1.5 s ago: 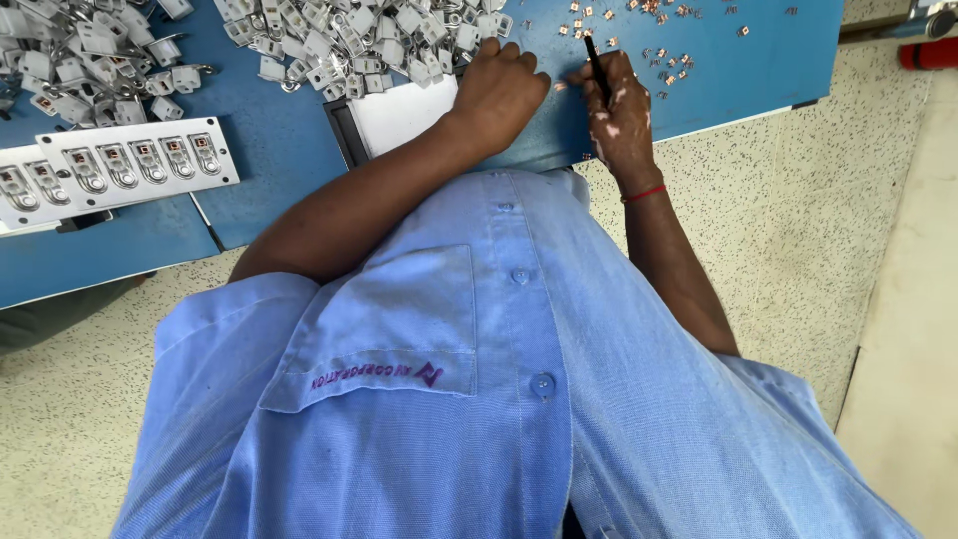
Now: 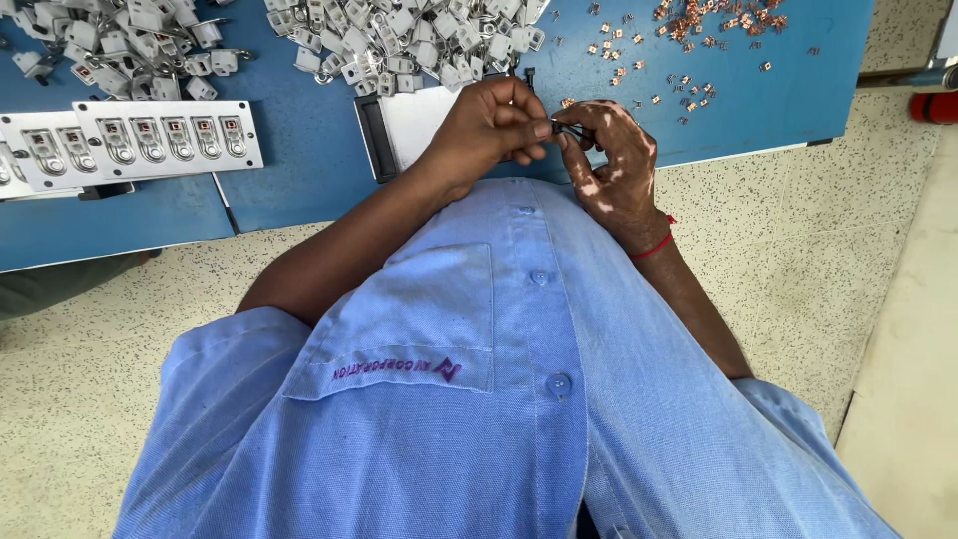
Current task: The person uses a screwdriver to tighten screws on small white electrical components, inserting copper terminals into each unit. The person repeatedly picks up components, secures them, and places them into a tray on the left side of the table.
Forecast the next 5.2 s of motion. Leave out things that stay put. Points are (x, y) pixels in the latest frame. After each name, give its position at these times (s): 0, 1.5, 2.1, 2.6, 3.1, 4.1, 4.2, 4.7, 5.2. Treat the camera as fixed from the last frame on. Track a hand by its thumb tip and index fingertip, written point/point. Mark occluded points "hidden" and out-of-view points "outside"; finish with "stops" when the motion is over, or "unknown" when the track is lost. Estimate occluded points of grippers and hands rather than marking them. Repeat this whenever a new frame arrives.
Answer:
black tweezers: (579, 133) (581, 106) (611, 86) (643, 79) (596, 94) (592, 75) (610, 75) (615, 111) (562, 130)
white electrical component with metal tab: hidden (523, 101) (524, 106) (427, 94) (505, 112) hidden hidden hidden hidden
left hand: (543, 127)/(540, 122) (534, 114)/(535, 90) (535, 123)/(539, 96) (447, 113)/(445, 88) (514, 125)/(522, 99) (470, 112)/(474, 89) (523, 129)/(531, 119) (560, 138)/(565, 123) (522, 150)/(517, 109)
right hand: (559, 133)/(563, 115) (564, 101)/(569, 95) (606, 93)/(611, 82) (639, 76)/(640, 69) (585, 103)/(588, 88) (581, 89)/(591, 84) (593, 88)/(605, 85) (581, 119)/(597, 116) (525, 137)/(539, 120)

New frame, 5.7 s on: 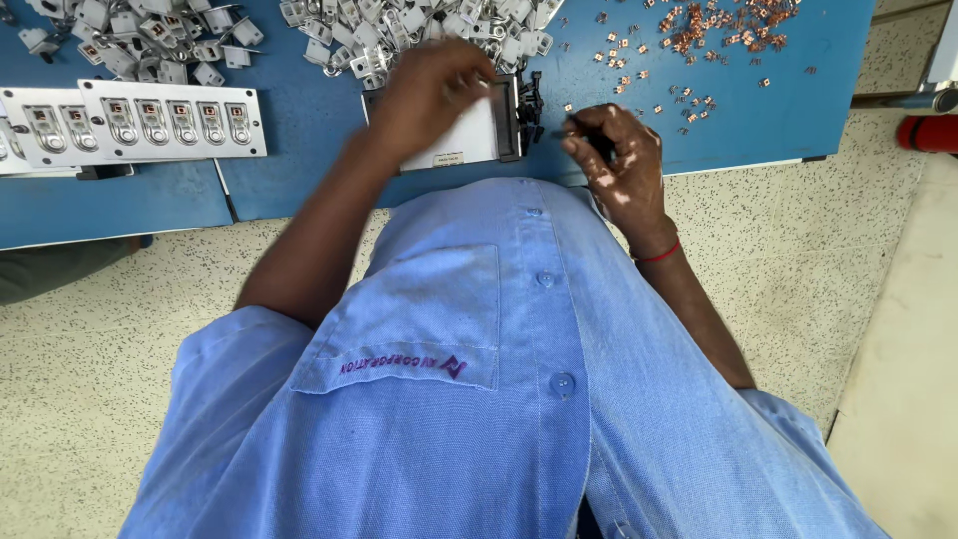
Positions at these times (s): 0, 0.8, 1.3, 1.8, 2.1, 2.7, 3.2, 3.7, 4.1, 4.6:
black tweezers: (594, 139) (601, 115) (606, 91) (607, 111) (608, 120) (593, 117) (643, 124) (583, 117) (580, 130) (577, 152)
white electrical component with metal tab: hidden (525, 109) (547, 113) hidden hidden hidden hidden hidden hidden hidden
left hand: (486, 98)/(487, 84) (524, 123)/(527, 99) (535, 128)/(546, 101) (527, 127)/(536, 105) (259, 13)/outside (534, 98)/(536, 91) (585, 114)/(592, 102) (542, 123)/(530, 106) (543, 131)/(524, 124) (467, 97)/(465, 55)
right hand: (564, 145)/(575, 135) (568, 112)/(577, 108) (616, 86)/(611, 75) (567, 126)/(561, 119) (596, 117)/(592, 117) (578, 126)/(591, 121) (618, 125)/(631, 134) (560, 124)/(573, 120) (550, 136)/(568, 132) (567, 135)/(570, 127)

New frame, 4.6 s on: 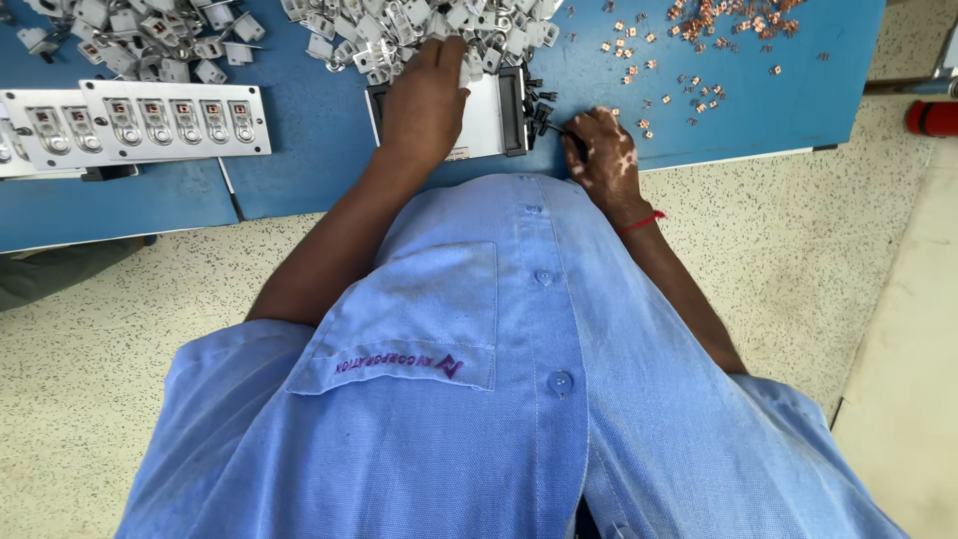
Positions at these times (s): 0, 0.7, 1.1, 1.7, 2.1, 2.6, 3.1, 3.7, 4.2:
black tweezers: (578, 144) (614, 113) (592, 118) (637, 92) (635, 94) (618, 103) (642, 108) (615, 135) (605, 162)
white electrical component with metal tab: hidden (474, 95) (523, 117) (532, 116) (457, 106) hidden hidden hidden hidden
left hand: (464, 90)/(461, 47) (478, 107)/(477, 84) (525, 131)/(533, 107) (544, 131)/(554, 106) (463, 113)/(472, 87) (432, 49)/(434, 31) (556, 89)/(558, 81) (566, 147)/(565, 143) (559, 167)/(559, 179)
right hand: (567, 126)/(570, 118) (586, 111)/(605, 106) (560, 114)/(565, 101) (640, 94)/(637, 84) (623, 97)/(618, 95) (611, 111)/(624, 104) (626, 107)/(633, 110) (586, 136)/(596, 128) (573, 174)/(581, 161)

